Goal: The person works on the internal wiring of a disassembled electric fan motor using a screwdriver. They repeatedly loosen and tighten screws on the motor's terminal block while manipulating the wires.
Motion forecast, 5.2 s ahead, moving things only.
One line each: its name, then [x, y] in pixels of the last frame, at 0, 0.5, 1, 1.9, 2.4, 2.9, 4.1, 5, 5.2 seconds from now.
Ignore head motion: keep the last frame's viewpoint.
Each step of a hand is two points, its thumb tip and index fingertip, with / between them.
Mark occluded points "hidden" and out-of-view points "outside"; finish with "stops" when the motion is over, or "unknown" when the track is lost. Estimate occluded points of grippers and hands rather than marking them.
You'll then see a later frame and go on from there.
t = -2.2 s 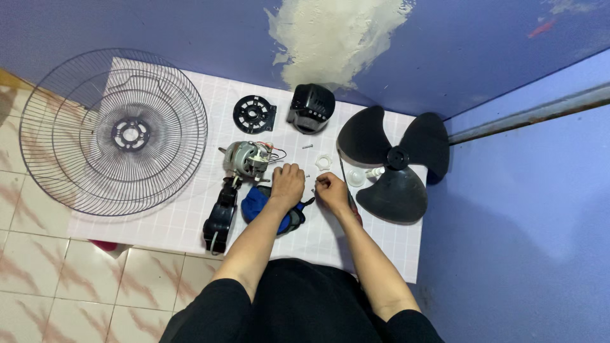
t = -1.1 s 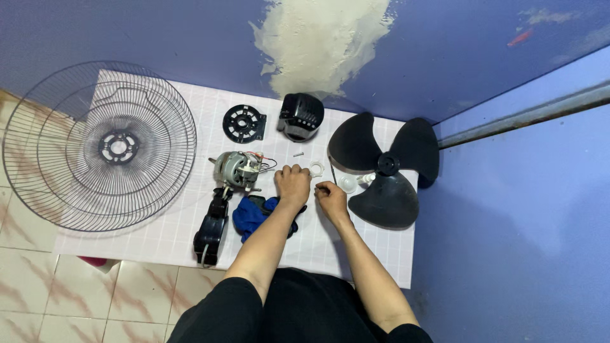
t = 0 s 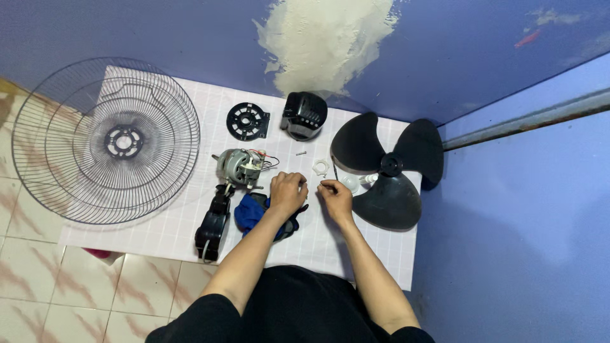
left hand: [305, 186]/[303, 183] [258, 192]/[248, 186] [244, 193]/[238, 186] [265, 199]/[260, 194] [257, 182]/[245, 177] [254, 176]/[241, 168] [230, 199]/[213, 190] [225, 199]/[210, 192] [225, 198]/[210, 191]
right hand: [319, 187]/[322, 183] [287, 186]/[288, 180] [277, 188]/[278, 185] [289, 176]/[291, 169] [275, 164]/[276, 163] [272, 173]/[279, 162] [254, 179]/[258, 174] stops

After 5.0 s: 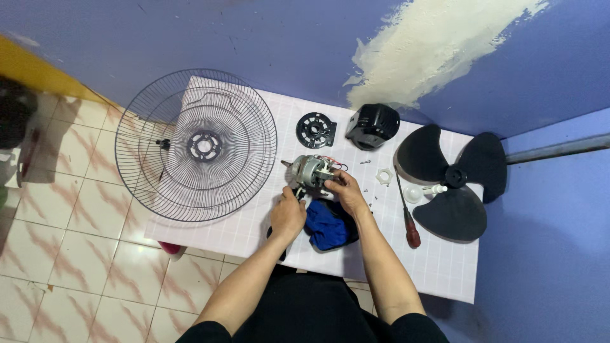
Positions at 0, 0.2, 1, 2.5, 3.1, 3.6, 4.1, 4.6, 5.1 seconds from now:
silver fan motor with wires: [311, 172] [309, 171] [311, 171] [311, 170] [313, 173] [320, 169] [321, 167] [324, 168] [327, 169]
small metal screw: hidden hidden hidden hidden hidden hidden [370, 203] [367, 193] [363, 185]
left hand: [304, 202]/[289, 195] [303, 201]/[289, 194] [305, 201]/[290, 194] [306, 200]/[292, 193] [321, 200]/[298, 181] [337, 185]/[323, 167] [337, 182]/[325, 167] [340, 182]/[328, 168] [343, 185]/[326, 172]
right hand: [327, 183]/[329, 176] [325, 183]/[328, 176] [328, 185]/[329, 178] [330, 182]/[329, 182] [330, 185]/[334, 176] [359, 188]/[358, 178] [378, 194]/[377, 191] [368, 194]/[370, 191] [366, 189]/[366, 186]

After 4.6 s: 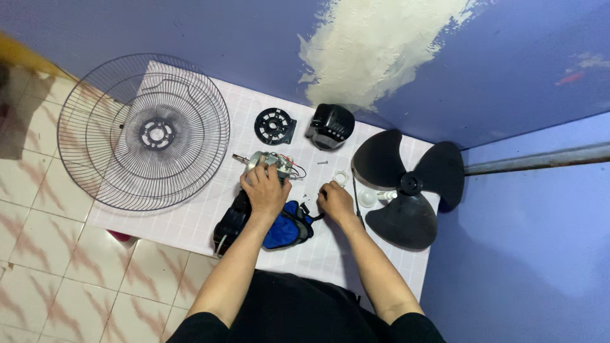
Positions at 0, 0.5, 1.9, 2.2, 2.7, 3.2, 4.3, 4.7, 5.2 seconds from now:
small metal screw: [319, 194] [315, 186] [298, 170] [296, 165] hidden hidden hidden hidden hidden
right hand: [320, 196]/[322, 193] [317, 191]/[318, 188] [298, 172]/[299, 170] [297, 166]/[298, 163] [292, 165]/[290, 161] [290, 164]/[289, 163] [293, 165]/[292, 169] [338, 188]/[341, 189] [358, 224]/[361, 219]

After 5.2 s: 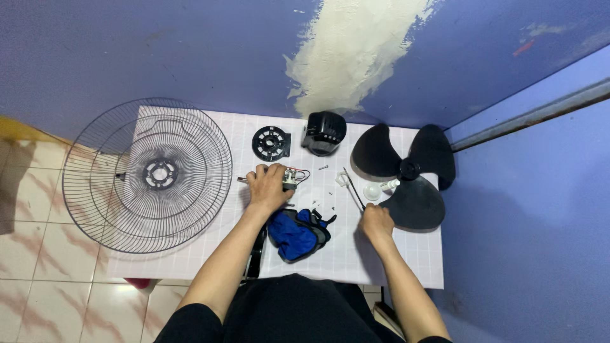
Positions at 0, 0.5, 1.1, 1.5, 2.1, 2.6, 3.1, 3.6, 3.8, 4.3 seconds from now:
red-handled screwdriver: [362, 204] [338, 191] [333, 188] [332, 188] [336, 189] [341, 182] stops
left hand: [291, 194]/[285, 169] [290, 192]/[289, 170] [291, 193]/[288, 169] [290, 193]/[288, 170] [291, 193]/[275, 168] [291, 194]/[258, 172] [290, 195]/[264, 171] stops
right hand: [368, 216]/[369, 211] [344, 199]/[340, 190] [340, 195]/[335, 187] [340, 194]/[335, 185] [354, 199]/[350, 185] [367, 183]/[370, 178] [371, 175]/[372, 173] [372, 180]/[373, 177] [370, 176]/[374, 178] [371, 183]/[374, 182]

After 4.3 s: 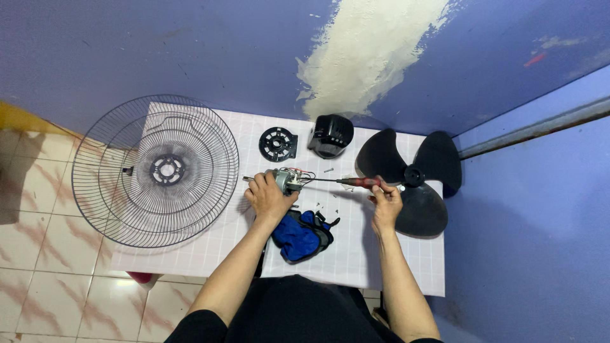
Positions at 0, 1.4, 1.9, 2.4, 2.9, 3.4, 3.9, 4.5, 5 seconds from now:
right hand: [377, 187]/[379, 186] [375, 185]/[377, 189] [380, 187]/[380, 191] [376, 185]/[378, 187] [378, 184]/[379, 189] [376, 183]/[377, 186] [375, 182]/[377, 187] [374, 182]/[376, 184] [361, 192]/[363, 178]

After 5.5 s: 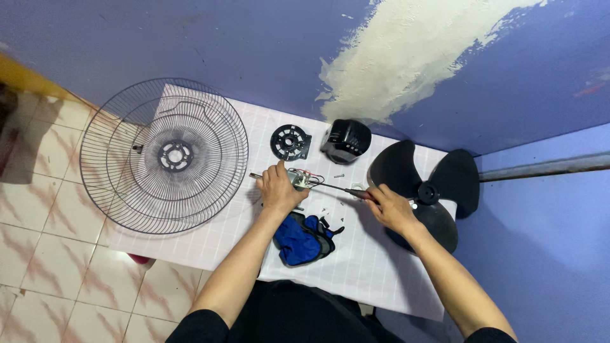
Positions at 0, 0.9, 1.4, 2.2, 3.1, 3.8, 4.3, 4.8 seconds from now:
red-handled screwdriver: [352, 191] [363, 214] [358, 224] stops
left hand: [306, 192]/[281, 161] [316, 206]/[305, 179] [328, 213]/[328, 207] [329, 212]/[327, 209] [331, 219]/[330, 213] [317, 211]/[318, 204] [306, 215]/[305, 215] [288, 218]/[259, 200]
right hand: [368, 203]/[368, 191] [373, 232]/[379, 227] [362, 241]/[370, 239] [363, 240]/[373, 233] [366, 202]/[364, 200] [323, 208]/[321, 204] [312, 214]/[309, 213] [311, 210]/[310, 208]

